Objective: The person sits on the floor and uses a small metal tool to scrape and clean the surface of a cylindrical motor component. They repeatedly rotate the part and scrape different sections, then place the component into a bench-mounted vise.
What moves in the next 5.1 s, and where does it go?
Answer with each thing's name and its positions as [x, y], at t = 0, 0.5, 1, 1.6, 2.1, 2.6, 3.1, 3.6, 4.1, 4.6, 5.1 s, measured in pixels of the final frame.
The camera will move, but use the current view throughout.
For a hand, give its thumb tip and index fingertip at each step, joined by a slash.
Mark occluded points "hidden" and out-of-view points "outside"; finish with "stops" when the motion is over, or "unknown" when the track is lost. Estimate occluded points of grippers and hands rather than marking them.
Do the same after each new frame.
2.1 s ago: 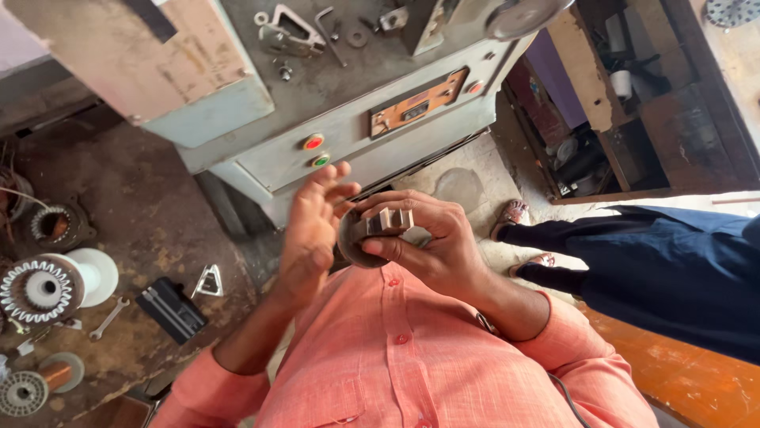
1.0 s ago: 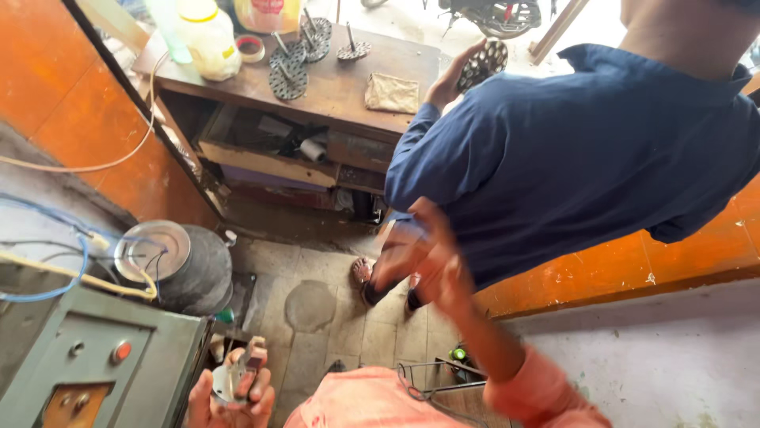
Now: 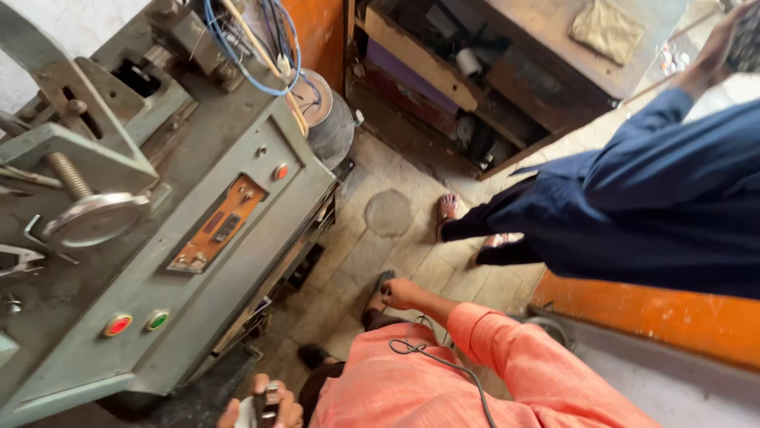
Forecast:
metal motor component with round flange: [259, 409] outside outside outside outside outside outside outside outside outside outside
wooden stool with metal legs: [506, 319] [506, 332] [455, 421] outside stops
left hand: [239, 396]/[260, 375] outside outside outside outside outside outside outside outside outside outside
right hand: [375, 299]/[374, 290] [453, 320]/[467, 303] [419, 316]/[423, 310] outside outside outside outside outside outside outside outside

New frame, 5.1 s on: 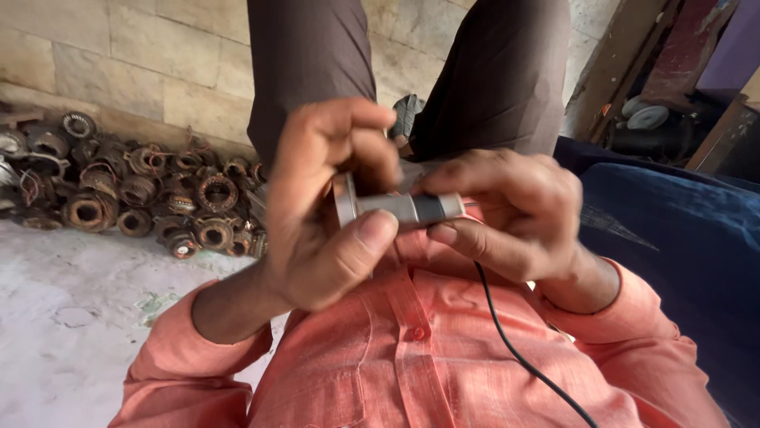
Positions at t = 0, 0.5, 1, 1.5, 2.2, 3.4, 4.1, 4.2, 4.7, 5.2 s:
metal motor component with round flange: [386, 208] [424, 190] [459, 200] [448, 192] [441, 186] [398, 185] [401, 175] [397, 162] [346, 73] [361, 72]
strip of black tape: [427, 209] [472, 178] [486, 178] [470, 150] [454, 136] [439, 200] [433, 178] [439, 169] [405, 109] [443, 91]
left hand: [395, 214]/[380, 121] [438, 328]/[417, 144] [465, 234]/[482, 156] [446, 211]/[473, 140] [438, 201]/[462, 134] [419, 228]/[411, 178] [401, 154]/[417, 167] [390, 131]/[415, 151] [345, 53]/[340, 57] [392, 72]/[351, 32]
right hand: [433, 230]/[434, 180] [469, 218]/[491, 149] [494, 179]/[514, 146] [464, 164]/[498, 152] [463, 163]/[484, 142] [450, 239]/[435, 195] [452, 182]/[461, 175] [451, 169]/[464, 162] [439, 156]/[437, 161] [498, 107]/[490, 117]

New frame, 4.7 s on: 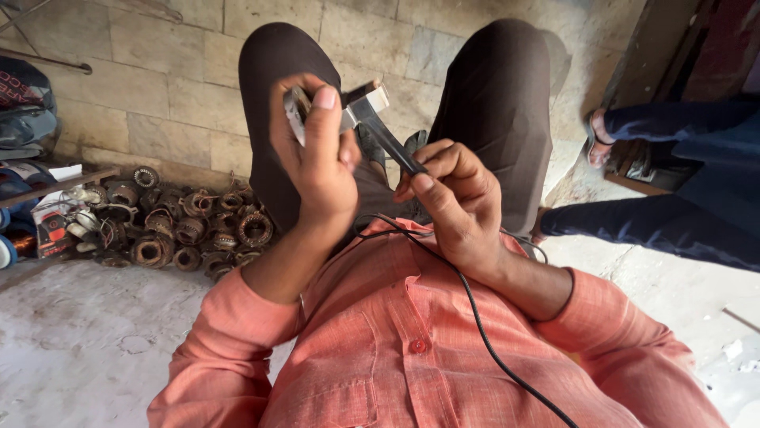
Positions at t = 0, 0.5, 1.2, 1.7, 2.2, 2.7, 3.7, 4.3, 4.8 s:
metal motor component with round flange: [332, 113] [342, 112] [337, 189] [334, 202] [353, 245] [366, 226] [356, 216] [371, 232] [363, 221]
strip of black tape: [388, 139] [417, 122] [364, 197] [364, 204] [388, 218] [383, 203] [375, 193] stops
left hand: [329, 97]/[329, 99] [372, 109]/[328, 81] [332, 183]/[349, 164] [346, 216]/[332, 171] [375, 274]/[347, 215] [397, 245]/[354, 206] [380, 236]/[358, 193] [399, 259]/[363, 215] [373, 244]/[358, 213]
right hand: [424, 180]/[423, 184] [470, 133]/[465, 142] [432, 94]/[427, 81] [389, 203]/[396, 187] [410, 221]/[413, 206] [411, 218]/[403, 148] [399, 228]/[404, 141] [405, 197]/[416, 123] [398, 195]/[412, 119]

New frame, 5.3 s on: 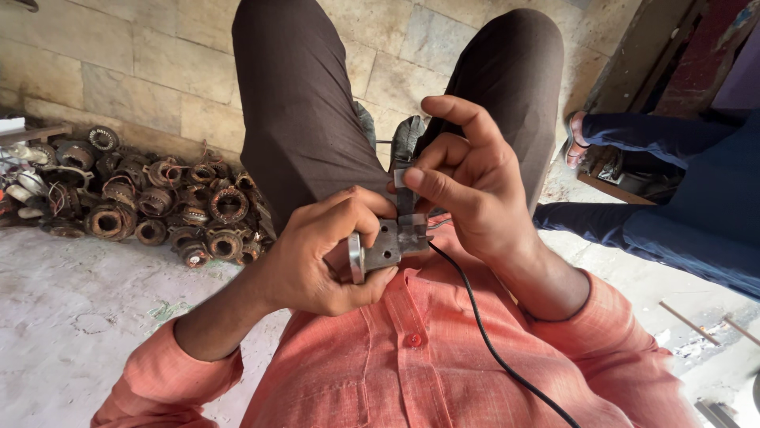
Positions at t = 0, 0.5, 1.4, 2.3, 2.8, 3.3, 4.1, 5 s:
metal motor component with round flange: [382, 246] [379, 233] [379, 224] [383, 232] [388, 236] [388, 238] [393, 238] [389, 222]
small rectangular shim: hidden hidden hidden [409, 220] [414, 224] [416, 225] [417, 214] [476, 150]
left hand: [389, 275]/[367, 242] [392, 256]/[366, 229] [387, 251]/[386, 189] [386, 246]/[372, 220] [393, 251]/[375, 224] [394, 256]/[375, 227] [394, 255]/[372, 230] [383, 218]/[364, 203]
right hand: [416, 175]/[429, 105] [419, 231]/[428, 131] [424, 218]/[427, 181] [432, 233]/[424, 215] [433, 228]/[429, 216] [436, 223]/[434, 220] [435, 204]/[427, 212] [484, 163]/[475, 125]

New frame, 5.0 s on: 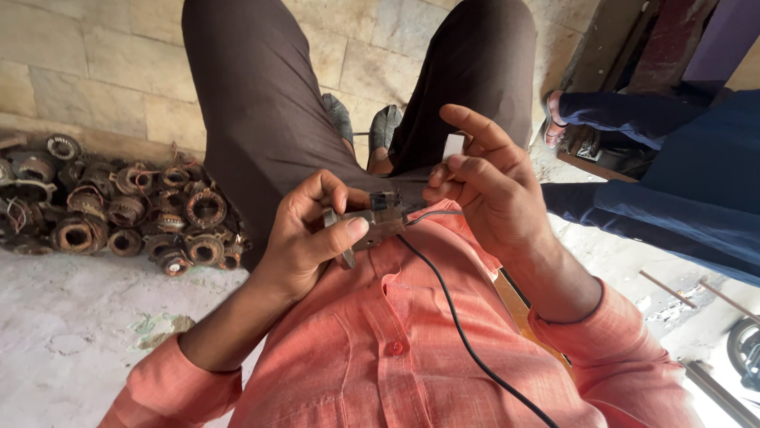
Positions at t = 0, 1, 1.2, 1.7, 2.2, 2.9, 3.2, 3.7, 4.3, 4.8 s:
small rectangular shim: [452, 147] [400, 211] [398, 208] [397, 208] [394, 207] [388, 208] [393, 211] [394, 205] [395, 206] [403, 220]
left hand: [359, 224]/[339, 210] [377, 246]/[349, 226] [380, 247]/[352, 226] [379, 247]/[351, 226] [381, 246]/[350, 224] [383, 249]/[352, 228] [383, 251]/[352, 231] [379, 239]/[355, 222] [377, 230]/[354, 215] [381, 247]/[358, 226]
right hand: [461, 161]/[449, 121] [422, 206]/[414, 202] [418, 205]/[410, 198] [417, 204]/[412, 196] [416, 205]/[409, 196] [391, 214]/[401, 141] [407, 204]/[405, 141] [416, 208]/[406, 184] [426, 215]/[414, 195] [415, 199]/[415, 181]

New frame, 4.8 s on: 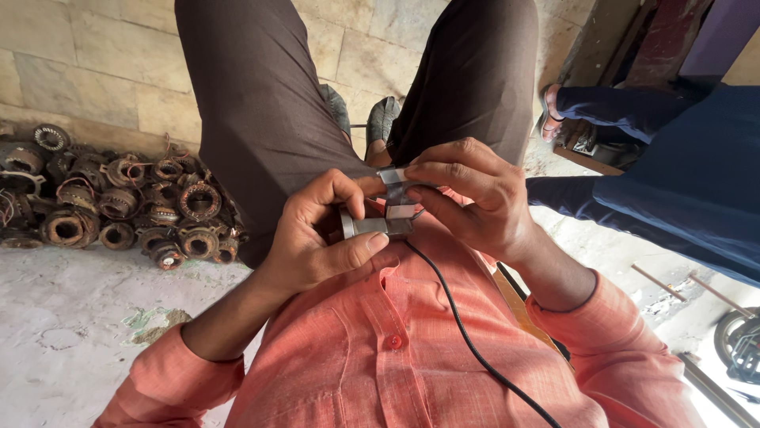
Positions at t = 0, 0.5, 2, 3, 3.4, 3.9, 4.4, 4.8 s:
metal motor component with round flange: [372, 226] [377, 231] [386, 240] [384, 237] [385, 237] [382, 230] [373, 226] [376, 226]
strip of black tape: [395, 188] [398, 193] [412, 203] [411, 194] [412, 194] [407, 187] [395, 191] [404, 187]
small rectangular shim: [401, 212] [404, 219] [413, 225] [410, 221] [410, 218] [408, 213] stops
small rectangular shim: [392, 176] [398, 187] [414, 187] [411, 175] [419, 175] [415, 157] [453, 111] [457, 138]
left hand: [379, 240]/[355, 218] [381, 248]/[364, 226] [393, 264]/[369, 238] [395, 262]/[370, 233] [395, 262]/[370, 232] [390, 254]/[368, 224] [375, 241]/[355, 210] [384, 246]/[356, 212]
right hand: [414, 191]/[414, 172] [420, 191]/[415, 176] [427, 178]/[423, 173] [428, 190]/[435, 179] [430, 169]/[437, 164] [428, 154]/[430, 155] [473, 109]/[464, 106] [461, 144]/[458, 113]

